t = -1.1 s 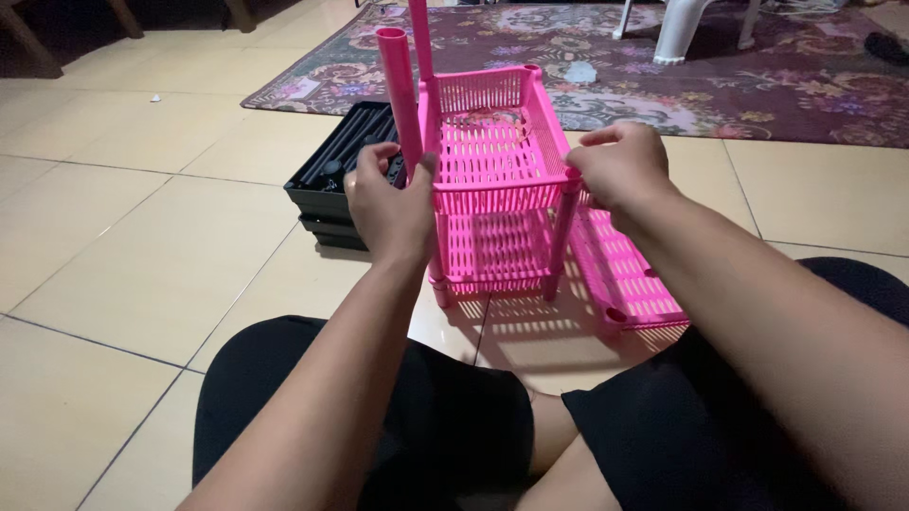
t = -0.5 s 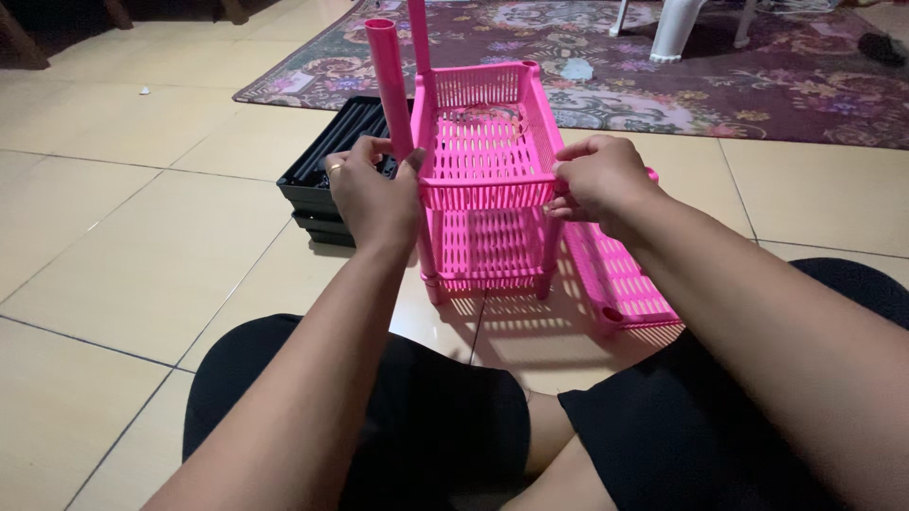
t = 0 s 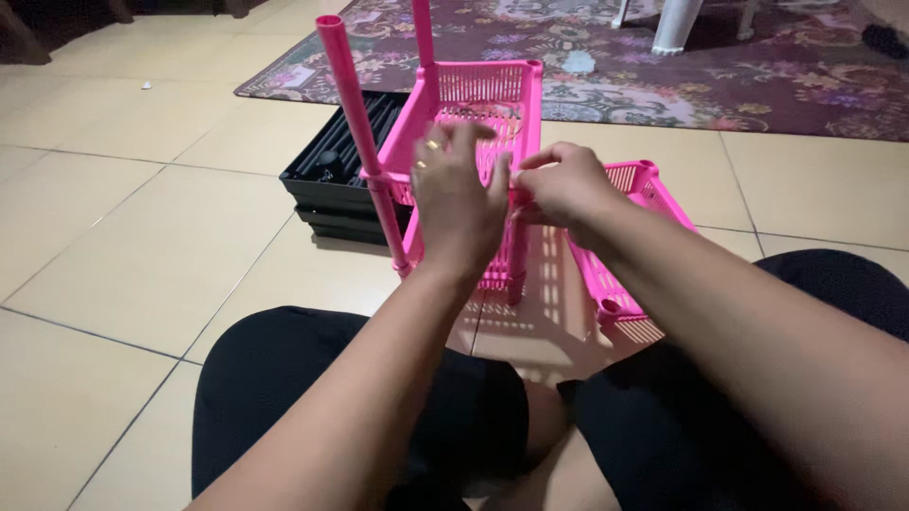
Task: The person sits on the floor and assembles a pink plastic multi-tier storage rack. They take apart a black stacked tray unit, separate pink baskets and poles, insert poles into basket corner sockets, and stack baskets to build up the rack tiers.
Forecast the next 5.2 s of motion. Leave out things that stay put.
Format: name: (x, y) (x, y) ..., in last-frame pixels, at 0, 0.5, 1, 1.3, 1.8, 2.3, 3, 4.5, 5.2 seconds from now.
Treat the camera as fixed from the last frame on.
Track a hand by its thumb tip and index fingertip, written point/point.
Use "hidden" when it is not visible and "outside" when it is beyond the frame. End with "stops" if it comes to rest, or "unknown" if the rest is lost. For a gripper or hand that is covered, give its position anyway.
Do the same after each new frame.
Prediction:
pink plastic pole: hidden (630, 216) (630, 216) (630, 224) (630, 231) (610, 129) (541, 90) (511, 106) (512, 107)
left hand: (506, 161)/(486, 139) (498, 188)/(495, 186) (512, 184)/(492, 187) (516, 183)/(495, 187) (511, 185)/(493, 185) (526, 199)/(500, 187) (516, 203)/(495, 182) (507, 178)/(498, 164) (502, 181)/(496, 172)
right hand: (517, 172)/(522, 168) (513, 179)/(517, 175) (524, 172)/(536, 177) (569, 202)/(581, 206) (627, 260)/(634, 251) (574, 163)/(581, 165) (515, 157)/(528, 138) (483, 147)/(484, 160) (490, 162)/(487, 165)

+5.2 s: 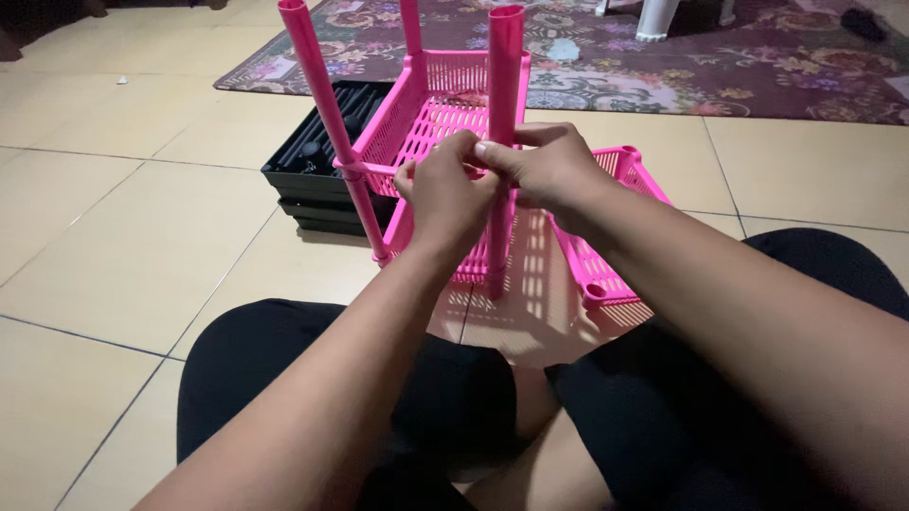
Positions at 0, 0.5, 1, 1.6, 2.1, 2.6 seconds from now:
pink tiered basket rack: (438, 168) (436, 182) (433, 168) (433, 169) (427, 170) (410, 173)
pink plastic pole: (503, 91) (495, 101) (503, 97) (502, 104) (499, 108) (351, 161)
left hand: (494, 167)/(488, 159) (499, 76)/(487, 68) (526, 57)/(498, 72) (525, 66)/(495, 80) (514, 91)/(490, 80) (375, 182)/(327, 125)
right hand: (482, 148)/(479, 151) (477, 162)/(476, 158) (493, 169)/(489, 160) (496, 176)/(495, 168) (487, 188)/(487, 162) (471, 238)/(459, 218)

